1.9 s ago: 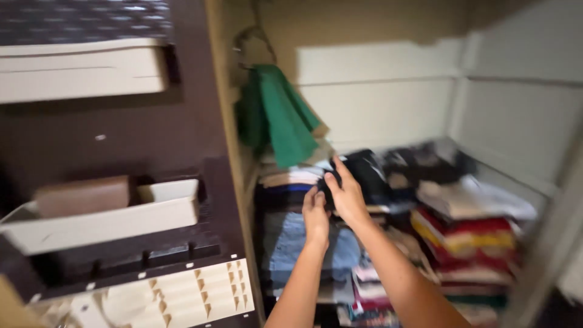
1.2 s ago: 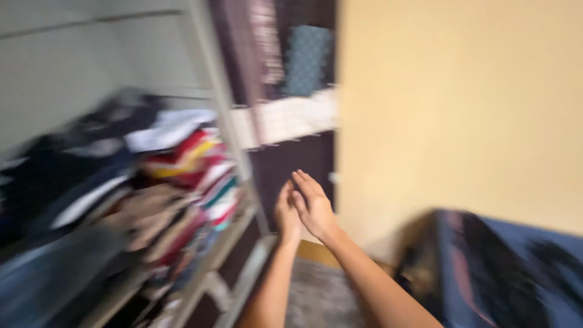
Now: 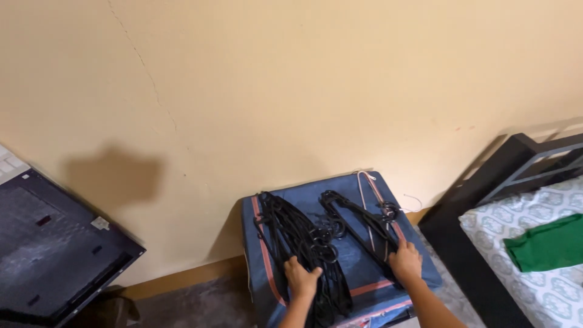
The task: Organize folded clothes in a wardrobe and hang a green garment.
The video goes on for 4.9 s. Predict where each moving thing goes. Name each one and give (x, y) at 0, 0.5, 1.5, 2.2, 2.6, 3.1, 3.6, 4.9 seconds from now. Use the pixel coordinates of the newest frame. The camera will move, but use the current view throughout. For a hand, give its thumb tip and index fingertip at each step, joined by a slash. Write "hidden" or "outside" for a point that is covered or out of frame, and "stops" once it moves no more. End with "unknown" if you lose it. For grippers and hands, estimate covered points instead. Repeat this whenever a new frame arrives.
large bunch of black hangers: (364, 228) (379, 240) (384, 243) (392, 217) (392, 217) (392, 217) (387, 230) (376, 233)
small bunch of black hangers: (305, 251) (307, 249) (303, 252) (313, 243) (284, 247) (271, 245) (310, 242) (259, 240)
left hand: (319, 268)/(295, 254) (321, 265)/(294, 244) (288, 233)/(297, 224) (334, 234)/(324, 225) (284, 210)/(282, 201) (291, 210)/(294, 196) (329, 238)/(327, 239) (277, 210)/(276, 205)
right hand: (392, 252)/(399, 239) (331, 240)/(332, 239) (410, 212)/(411, 210) (356, 229)/(352, 230) (336, 253)/(341, 238) (340, 214)/(341, 216) (414, 213)/(416, 216) (319, 254)/(322, 245)

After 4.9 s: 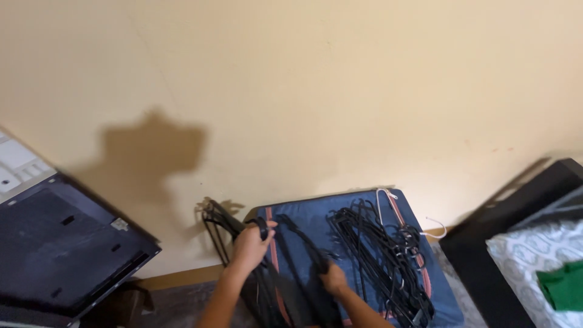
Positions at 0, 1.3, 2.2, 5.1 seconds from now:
green pants with white stripes: (562, 286) (562, 286) (562, 286) outside
large bunch of black hangers: (383, 260) (381, 255) (460, 234) outside
small bunch of black hangers: (248, 264) (328, 241) (328, 241) hidden
left hand: (274, 231)/(274, 224) (351, 259)/(350, 259) (484, 274)/(483, 253) unknown
right hand: (320, 274)/(325, 264) (404, 275)/(417, 269) (446, 283)/(455, 271) outside

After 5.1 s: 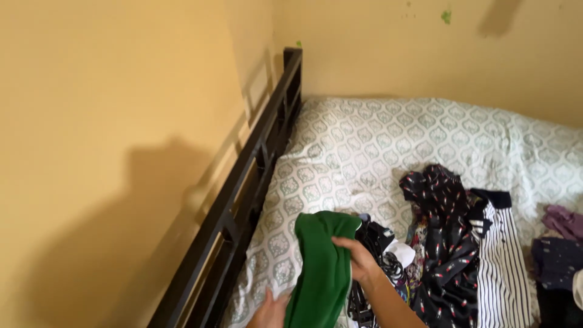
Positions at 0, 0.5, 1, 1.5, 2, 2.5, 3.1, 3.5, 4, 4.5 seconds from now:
green pants with white stripes: (323, 264) (348, 263) (348, 323) (348, 281) (361, 312) (301, 280) (276, 194) (288, 222) (303, 202) (309, 199)
right hand: (334, 242)/(322, 241) (416, 237)/(366, 231) (407, 258)/(366, 257) (466, 231)/(447, 212) (457, 237)/(393, 230) (352, 248)/(336, 244) (356, 203)/(367, 204) (366, 245)/(372, 248) (356, 288)/(369, 288) (365, 268)/(369, 270)

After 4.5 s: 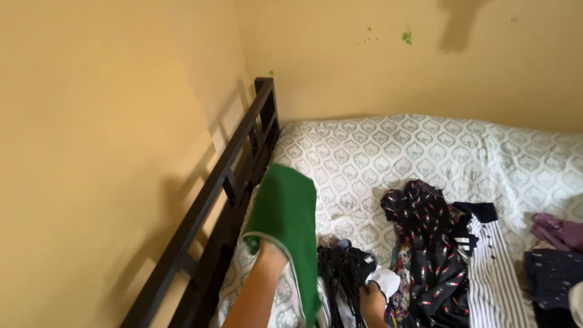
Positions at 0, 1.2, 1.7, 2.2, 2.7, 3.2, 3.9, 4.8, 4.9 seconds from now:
green pants with white stripes: (287, 219) (241, 263) (301, 288) outside outside hidden hidden hidden hidden
single black plastic hanger: hidden (324, 212) (258, 212) (252, 236) outside hidden hidden hidden hidden
left hand: (291, 181)/(284, 177) (232, 246)/(241, 222) (286, 303)/(287, 292) (277, 259)/(276, 251) outside unknown
right hand: (361, 285)/(365, 287) (325, 227)/(323, 231) (290, 220)/(299, 229) (285, 258)/(293, 261) outside unknown

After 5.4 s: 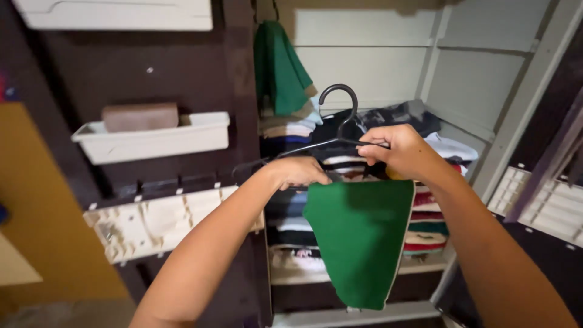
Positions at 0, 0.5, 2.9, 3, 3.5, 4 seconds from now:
green pants with white stripes: (361, 237) (357, 153) (456, 133) (438, 126) (379, 109) (304, 129)
single black plastic hanger: (337, 146) (361, 56) (468, 3) (447, 4) (373, 13) (294, 15)
green shirt on a hanger: (281, 68) (281, 68) (349, 72) (362, 75) (416, 98) (363, 83)
left hand: (329, 181)/(322, 186) (342, 78)/(331, 55) (386, 61)/(385, 43) (410, 72)/(405, 44) (338, 73)/(325, 66) (302, 50)/(303, 42)
right hand: (361, 150)/(360, 151) (379, 68)/(378, 71) outside/(582, 10) (557, 6)/outside (401, 8)/(395, 4) (328, 3)/outside

